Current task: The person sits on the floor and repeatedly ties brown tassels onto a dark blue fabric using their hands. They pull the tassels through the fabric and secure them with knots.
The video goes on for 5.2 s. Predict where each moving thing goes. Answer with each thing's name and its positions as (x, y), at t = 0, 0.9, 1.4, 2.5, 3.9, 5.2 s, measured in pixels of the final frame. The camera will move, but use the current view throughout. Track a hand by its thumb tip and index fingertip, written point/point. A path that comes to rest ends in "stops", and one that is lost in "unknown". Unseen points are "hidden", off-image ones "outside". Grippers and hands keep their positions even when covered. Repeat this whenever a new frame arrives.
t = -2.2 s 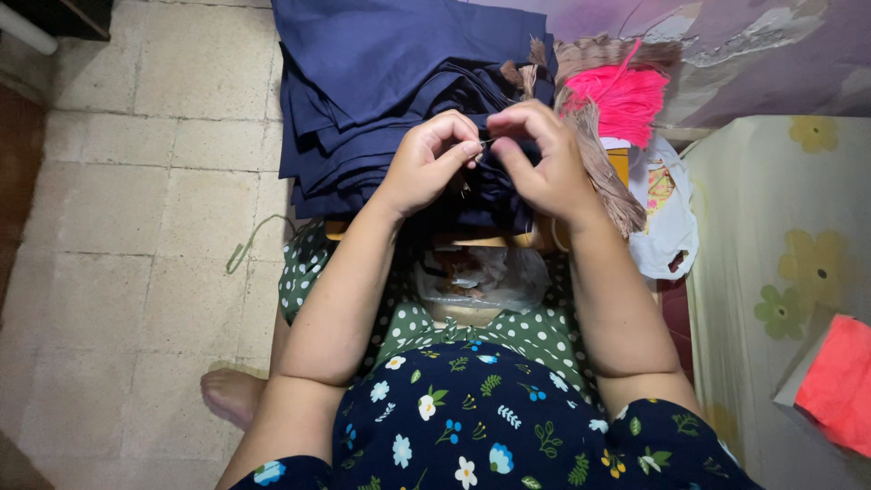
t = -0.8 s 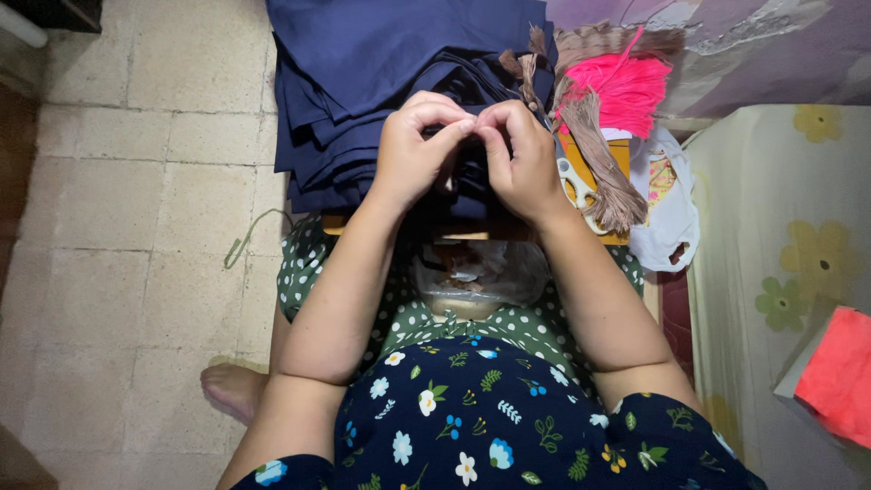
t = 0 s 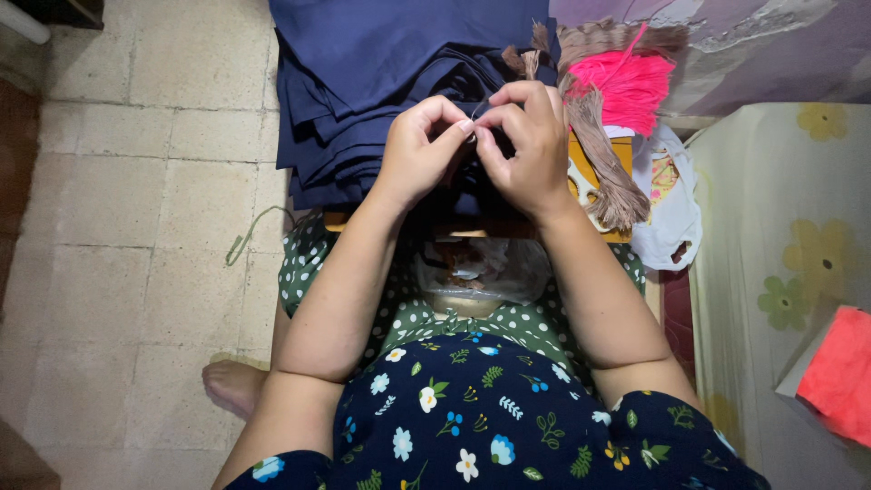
brown thread tassel: (471, 135) (475, 174) (480, 177) (487, 129) (502, 163) (553, 101)
left hand: (473, 122)/(464, 135) (465, 131)/(468, 134) (467, 134)/(467, 141) (476, 128)/(479, 136) (488, 158)/(513, 142) (483, 150)/(480, 145)
right hand: (479, 127)/(484, 126) (476, 135)/(473, 135) (476, 134)/(480, 139) (526, 94)/(525, 105) (507, 152)/(495, 159) (534, 121)/(538, 117)

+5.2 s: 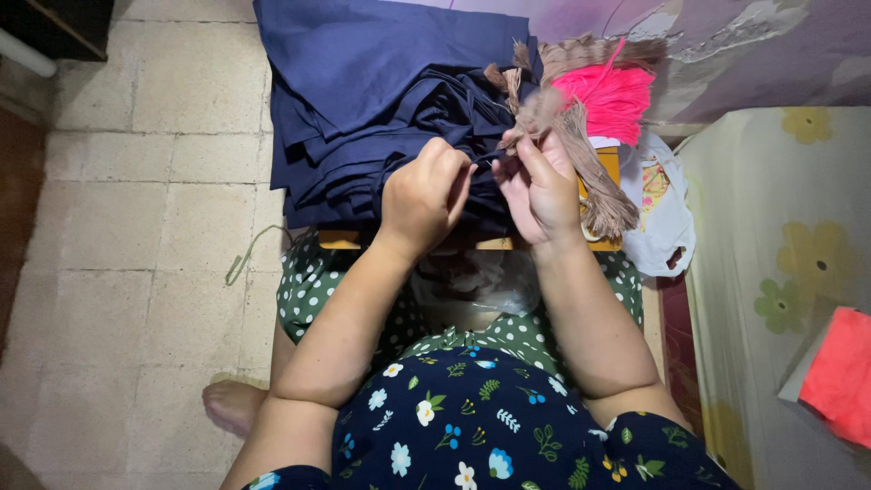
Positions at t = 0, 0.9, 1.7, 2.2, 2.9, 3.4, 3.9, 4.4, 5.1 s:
brown thread tassel: (536, 117) (493, 157) (495, 187) (474, 174) (475, 176) (478, 169) (478, 165) (474, 164) (472, 179)
dark blue fabric drawstring: (485, 159) (467, 160) (472, 146) (465, 157) hidden hidden hidden hidden hidden
left hand: (469, 165)/(466, 162) (469, 160)/(469, 156) (455, 154)/(466, 138) (446, 161)/(462, 144) (468, 169)/(469, 171) (471, 166)/(470, 163) (465, 163)/(462, 158) (470, 161)/(464, 158) (467, 181)/(465, 172)
right hand: (519, 136)/(523, 132) (498, 155)/(513, 102) (489, 149)/(478, 137) (479, 166)/(478, 169) (481, 175)/(482, 169) (483, 169)/(480, 164) (491, 171)/(500, 164) (476, 170)/(458, 150) (481, 188)/(485, 172)

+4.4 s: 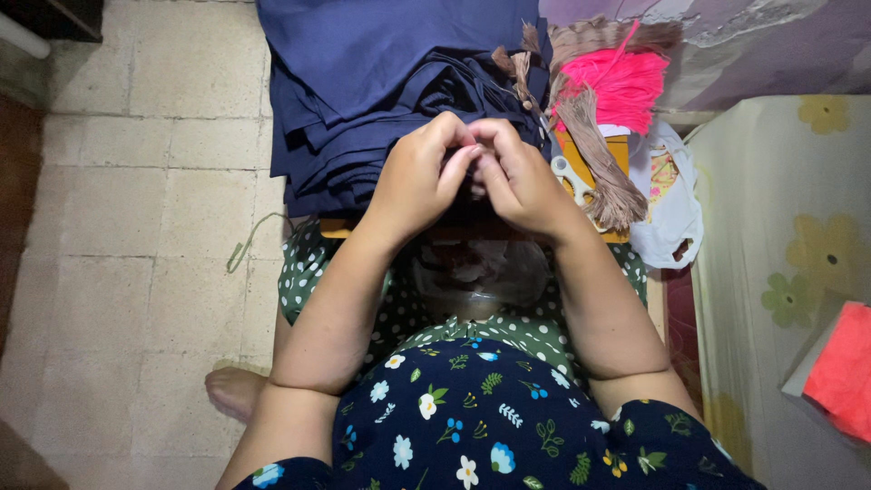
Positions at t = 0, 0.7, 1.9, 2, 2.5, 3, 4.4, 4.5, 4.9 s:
brown thread tassel: (479, 150) (477, 165) (491, 148) (492, 145) (461, 201) (466, 162) (475, 172) stops
dark blue fabric drawstring: hidden hidden (490, 137) (486, 139) (489, 167) (477, 157) hidden hidden hidden
left hand: (475, 147)/(469, 143) (472, 167)/(469, 158) (488, 169)/(488, 172) (481, 158)/(478, 147) (483, 158)/(485, 178) (463, 150)/(474, 176) (470, 173)/(478, 178) (466, 162)/(490, 168) (475, 172)/(475, 184)
right hand: (481, 156)/(463, 135) (486, 175)/(491, 158) (499, 141)/(494, 135) (498, 139)/(493, 132) (503, 143)/(464, 130) (490, 142)/(480, 147) (487, 169)/(487, 162) (491, 173)/(487, 165) (484, 180)/(479, 159)

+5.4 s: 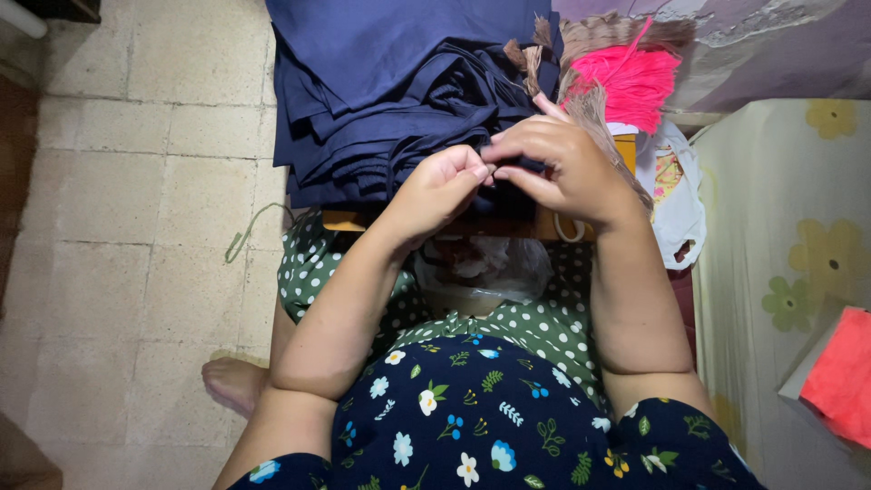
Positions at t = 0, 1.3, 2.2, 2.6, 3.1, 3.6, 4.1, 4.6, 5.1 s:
brown thread tassel: (487, 171) (470, 141) (482, 148) (498, 169) (493, 157) (473, 136) (472, 135) (493, 153) (479, 136)
dark blue fabric drawstring: hidden (487, 133) (496, 145) (514, 165) (506, 160) (504, 163) (503, 165) (501, 167) (490, 131)
left hand: (485, 169)/(486, 183) (463, 143)/(468, 154) (472, 150)/(480, 159) (491, 172)/(487, 182) (488, 159)/(485, 160) (463, 135)/(469, 144) (462, 137)/(463, 144) (486, 157)/(484, 161) (467, 132)/(471, 141)
right hand: (496, 169)/(491, 161) (522, 123)/(521, 106) (505, 171)/(508, 167) (491, 133)/(497, 135) (486, 149)/(491, 150) (471, 148)/(490, 134) (487, 148)/(480, 147) (476, 164)/(479, 166) (473, 160)/(487, 139)

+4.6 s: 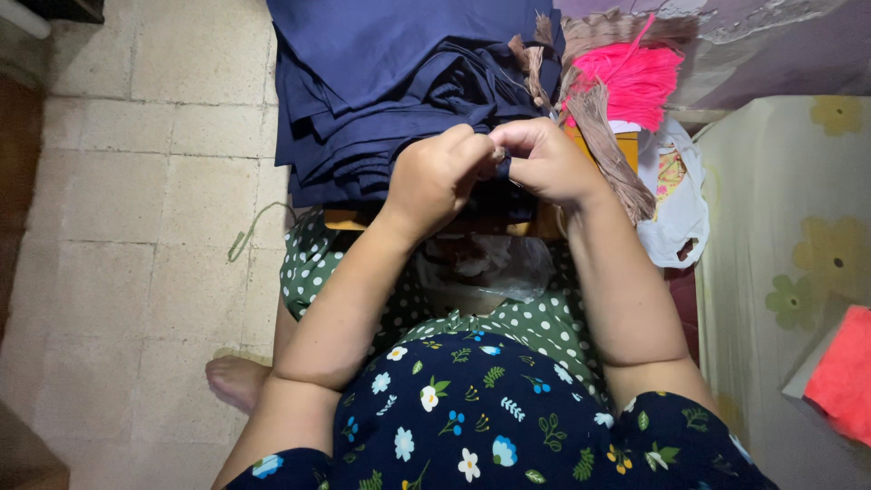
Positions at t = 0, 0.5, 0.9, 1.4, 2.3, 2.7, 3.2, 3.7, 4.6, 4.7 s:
brown thread tassel: (495, 154) (481, 137) (482, 138) (495, 159) (485, 135) (487, 139) (480, 128) (472, 119) (450, 124) (442, 121)
dark blue fabric drawstring: (504, 167) (492, 132) (499, 145) (507, 161) hidden hidden hidden hidden hidden hidden
left hand: (489, 158)/(486, 161) (470, 132)/(473, 142) (470, 137)/(474, 146) (482, 161)/(480, 163) (473, 137)/(478, 146) (479, 143)/(484, 150) (502, 144)/(467, 142) (486, 136)/(474, 128) (482, 130)/(488, 121) (483, 132)/(489, 127)
right hand: (479, 164)/(481, 166) (476, 160)/(489, 140) (484, 157)/(478, 152) (507, 132)/(496, 132) (486, 150)/(499, 135) (495, 136)/(497, 142) (509, 123)/(507, 126) (499, 125)/(501, 129) (496, 133)/(495, 133) (496, 134)/(495, 134)

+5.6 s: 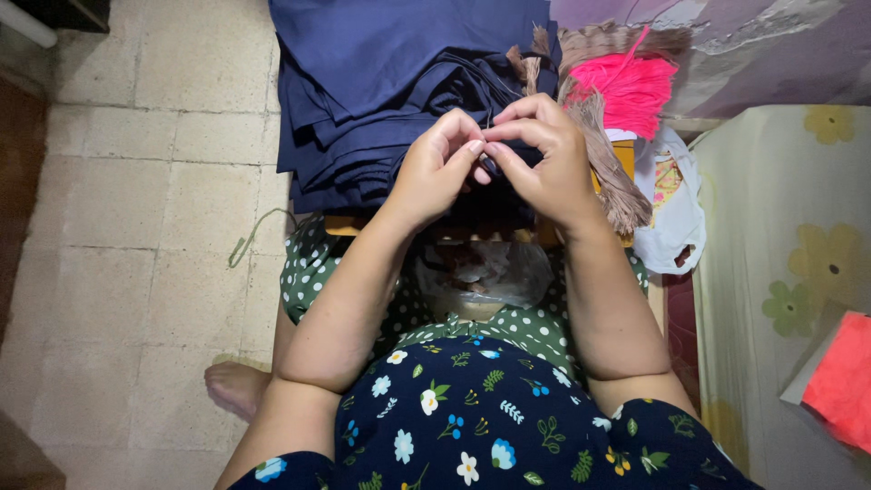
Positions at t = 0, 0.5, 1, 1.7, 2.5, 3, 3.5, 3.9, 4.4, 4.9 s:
left hand: (479, 142)/(486, 144) (486, 140)/(492, 145) (480, 140)/(485, 145) (478, 135)/(477, 142) (465, 134)/(470, 138) (455, 139)/(456, 150) (481, 137)/(486, 136) (477, 140)/(477, 144) (478, 142)/(481, 145) (472, 136)/(476, 136)
right hand: (488, 144)/(485, 136) (487, 145)/(497, 153) (492, 140)/(493, 141) (502, 126)/(501, 130) (498, 132)/(498, 145) (510, 129)/(509, 144) (495, 137)/(498, 149) (521, 111)/(518, 112) (477, 146)/(487, 149) (484, 133)/(483, 136)

